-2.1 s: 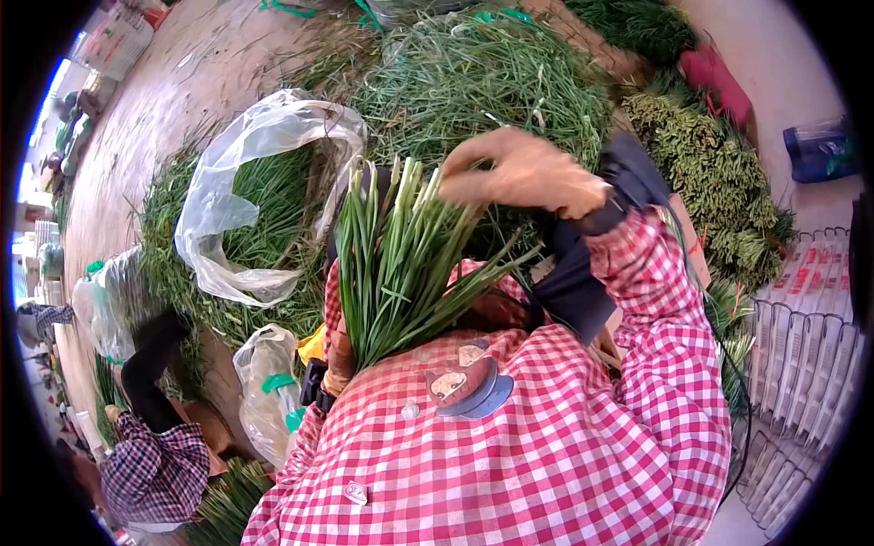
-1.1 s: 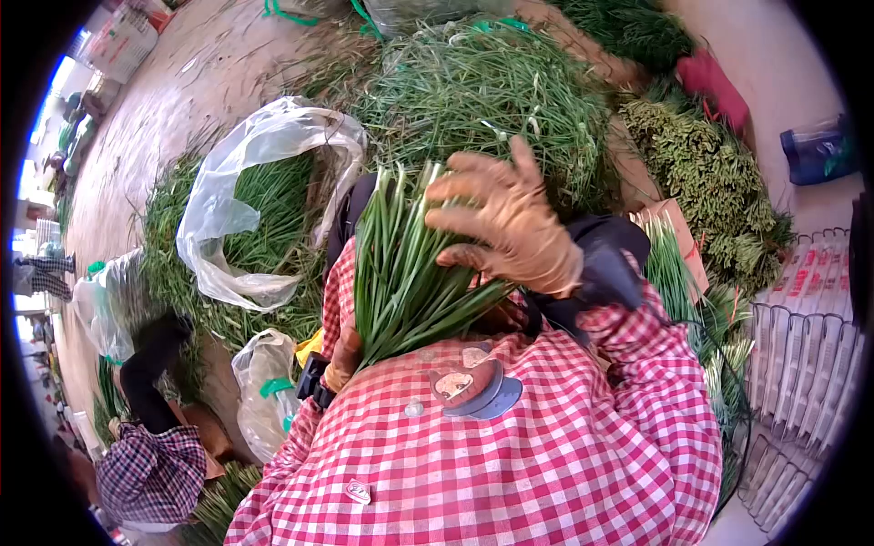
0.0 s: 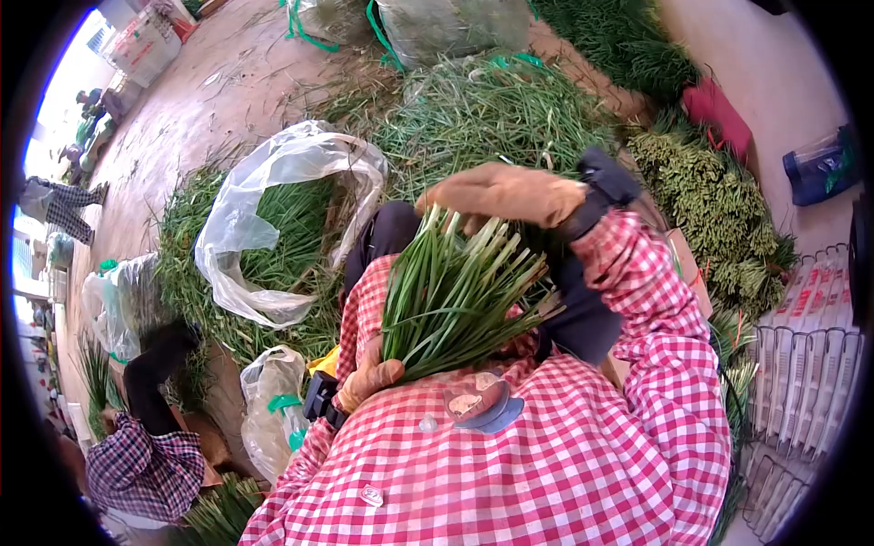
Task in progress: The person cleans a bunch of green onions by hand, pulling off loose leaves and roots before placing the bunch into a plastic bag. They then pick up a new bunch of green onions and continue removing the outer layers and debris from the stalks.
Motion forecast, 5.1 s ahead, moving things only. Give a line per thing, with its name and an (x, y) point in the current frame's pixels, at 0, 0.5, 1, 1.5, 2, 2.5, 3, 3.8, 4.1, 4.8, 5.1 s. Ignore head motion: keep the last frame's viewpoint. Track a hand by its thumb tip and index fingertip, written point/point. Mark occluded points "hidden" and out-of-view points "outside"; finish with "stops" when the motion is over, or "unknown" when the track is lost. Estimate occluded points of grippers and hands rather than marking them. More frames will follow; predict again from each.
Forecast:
bunch of trimmed green onions: (448, 298) (420, 289) (422, 291) (401, 306) (398, 299) (454, 291) (426, 274) (426, 293) (407, 278) (432, 289) (424, 286)
left hand: (393, 365)/(417, 322) (382, 345)/(405, 315) (368, 326)/(373, 300) (353, 331)/(379, 297) (344, 335)/(392, 317) (401, 342)/(379, 277) (412, 324)/(412, 289) (395, 334)/(389, 313) (395, 328)/(377, 273) (417, 335)/(401, 279) (393, 327)/(397, 314)
right hand: (440, 199)/(435, 206) (546, 50)/(538, 49) (490, 121)/(472, 150) (424, 290)/(440, 271) (603, 180)/(598, 159) (462, 222)/(407, 234) (558, 169)/(541, 167) (547, 153)/(541, 151) (434, 265)/(439, 202) (518, 184)/(516, 205) (555, 194)/(550, 168)

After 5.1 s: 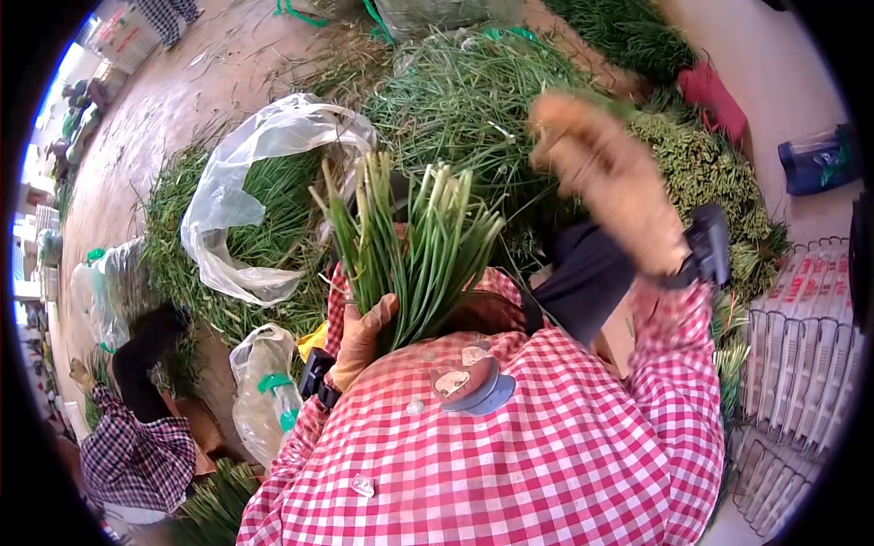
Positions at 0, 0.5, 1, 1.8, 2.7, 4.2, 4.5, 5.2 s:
bunch of trimmed green onions: (414, 257) (421, 256) (418, 260) (420, 262) (411, 269) (412, 283) (417, 273) (424, 281)
left hand: (382, 299)/(386, 286) (383, 299)/(379, 277) (398, 305)/(388, 275) (383, 303)/(386, 286) (370, 298)/(392, 294) (371, 296)/(391, 285) (376, 308)/(397, 293) (385, 299)/(401, 298)
right hand: (556, 155)/(549, 129) (553, 112)/(540, 87) (460, 238)/(471, 221) (508, 212)/(505, 195) (425, 232)/(433, 235) (386, 244)/(388, 255) (409, 198)/(399, 223) (404, 230)/(409, 210)

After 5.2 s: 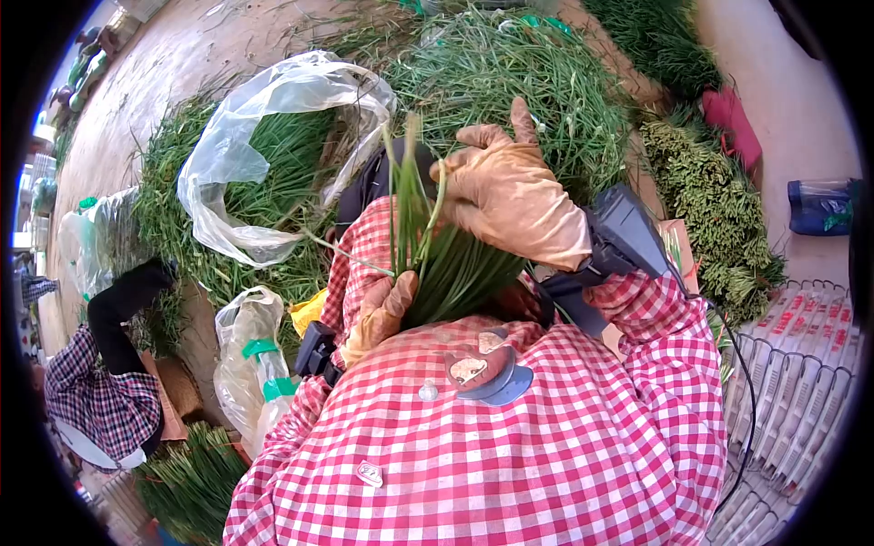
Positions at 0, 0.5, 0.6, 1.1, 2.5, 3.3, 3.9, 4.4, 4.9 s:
bunch of trimmed green onions: (444, 259) (446, 235) (432, 245) (447, 237) (428, 239) (445, 236) (465, 241) (464, 238) (478, 179)
left hand: (401, 274)/(415, 274) (387, 273)/(399, 260) (389, 273)/(404, 263) (403, 279)/(407, 265) (377, 272)/(388, 255) (397, 280)/(411, 268) (418, 283)/(444, 279) (402, 275)/(427, 271) (441, 214)/(444, 192)
right hand: (439, 202)/(446, 182) (502, 150)/(513, 138) (455, 206)/(471, 190) (554, 69)/(553, 64) (628, 97)/(632, 90) (619, 118)/(608, 113) (491, 115)/(467, 150) (731, 38)/(711, 53) (461, 238)/(450, 218)

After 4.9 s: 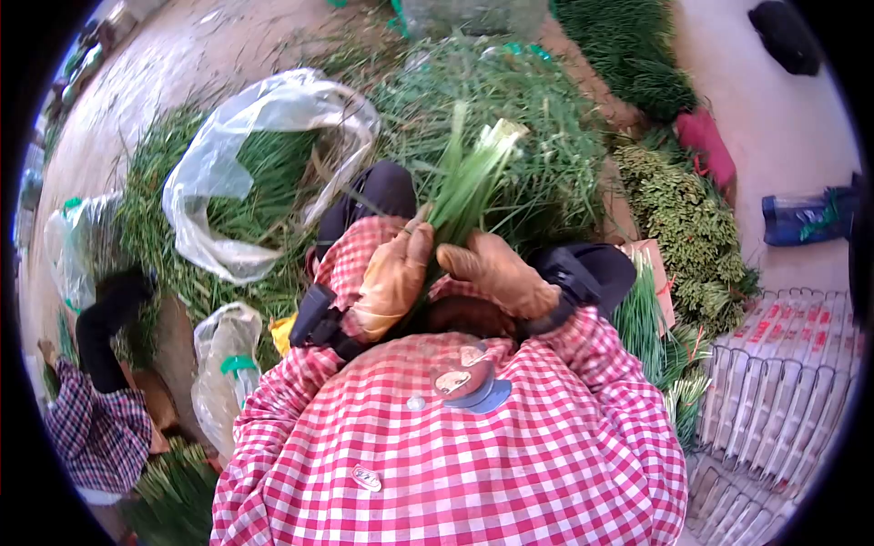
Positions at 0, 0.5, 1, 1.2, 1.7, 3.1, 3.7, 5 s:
bunch of trimmed green onions: (457, 202) (605, 173) (556, 215) (579, 222) (551, 219) (492, 223) (482, 215) (534, 114)
left hand: (422, 235)/(424, 214) (410, 204)/(439, 202) (478, 197)/(491, 207) (399, 198)/(441, 224) (506, 234)/(483, 278) (468, 117)/(483, 107) (473, 76)/(486, 84) (603, 198)/(573, 201)
right hand: (441, 257)/(430, 238) (585, 144)/(560, 139) (538, 248)/(535, 221) (552, 243)/(551, 228) (533, 243)/(538, 221) (541, 99)/(534, 103) (588, 105)/(592, 79) (547, 188)/(579, 139)

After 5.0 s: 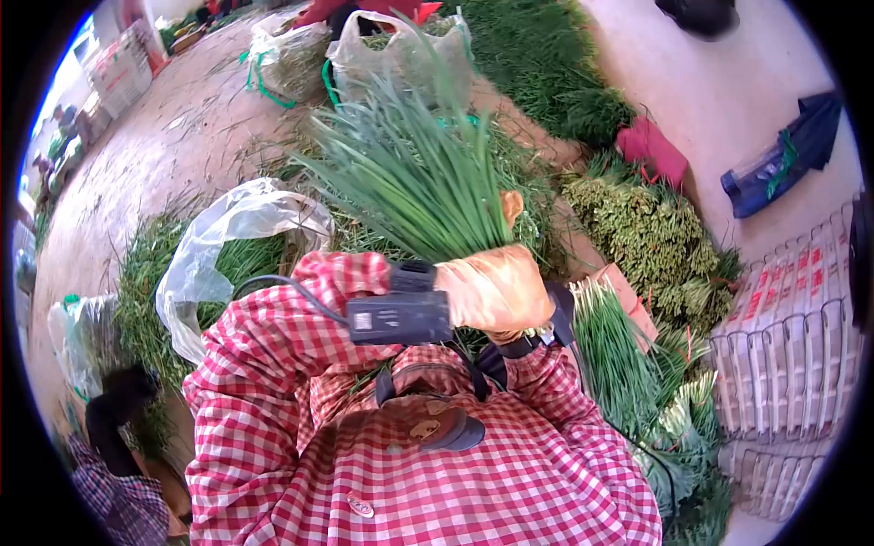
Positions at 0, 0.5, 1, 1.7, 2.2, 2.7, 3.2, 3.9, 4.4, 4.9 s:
bunch of trimmed green onions: (430, 198) (471, 295) (619, 333) (617, 347) hidden hidden hidden hidden hidden hidden
large translucent white plastic bag: (239, 259) (239, 259) (239, 259) (239, 259) (184, 270) (170, 260) (160, 267) (173, 267) (181, 268) (187, 271)
left hand: (519, 249)/(491, 261) (465, 185)/(478, 149) (296, 189)/(308, 178) (211, 399)/(216, 390) (194, 279)/(201, 280) (163, 252)/(151, 241) (167, 282)/(159, 267) (169, 272)/(163, 268) (186, 283)/(186, 283) (189, 279)/(190, 278)
right hand: (455, 258)/(480, 205) (495, 340)/(499, 306) (620, 332)/(650, 306) (616, 326)/(634, 296) (272, 275)/(273, 266) (213, 275)/(207, 262) (232, 285)/(213, 258) (306, 301)/(292, 274) (253, 271)/(229, 267) (268, 297)/(254, 276)

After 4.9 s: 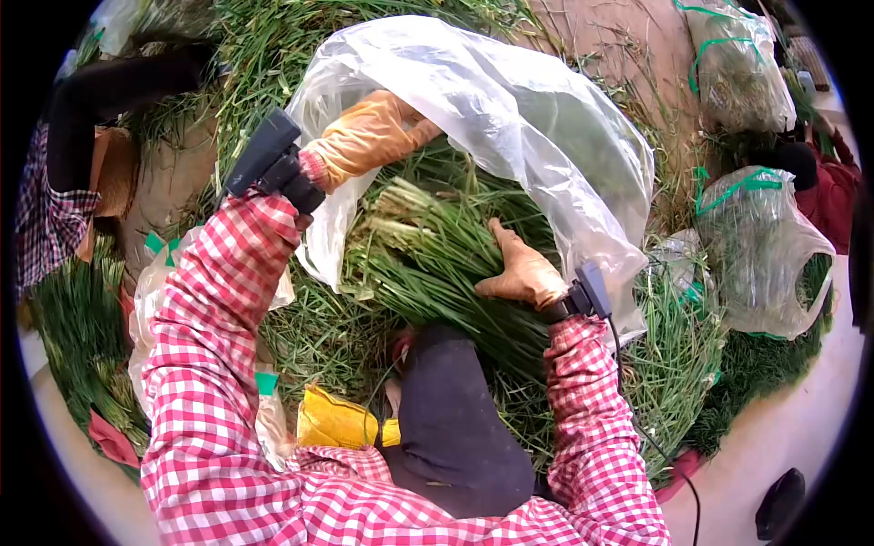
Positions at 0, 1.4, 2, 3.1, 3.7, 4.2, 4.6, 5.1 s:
bunch of untrimmed green onions with dry leaves: (457, 259) (572, 298) (600, 298) (562, 305) (578, 306) (583, 329) (599, 317) (704, 474)
left hand: (438, 129)/(436, 111) (528, 345)/(524, 233) (521, 265)/(498, 193) (552, 261)/(556, 220) (459, 160)/(442, 174) (599, 319)/(591, 245) (507, 258)/(503, 208) (495, 251)/(488, 214)
right hand: (482, 283)/(497, 220) (559, 293)/(588, 233) (608, 296)/(623, 258) (544, 310)/(569, 225) (579, 308)/(593, 255) (575, 326)/(594, 277) (601, 321)/(628, 295) (748, 534)/(756, 527)

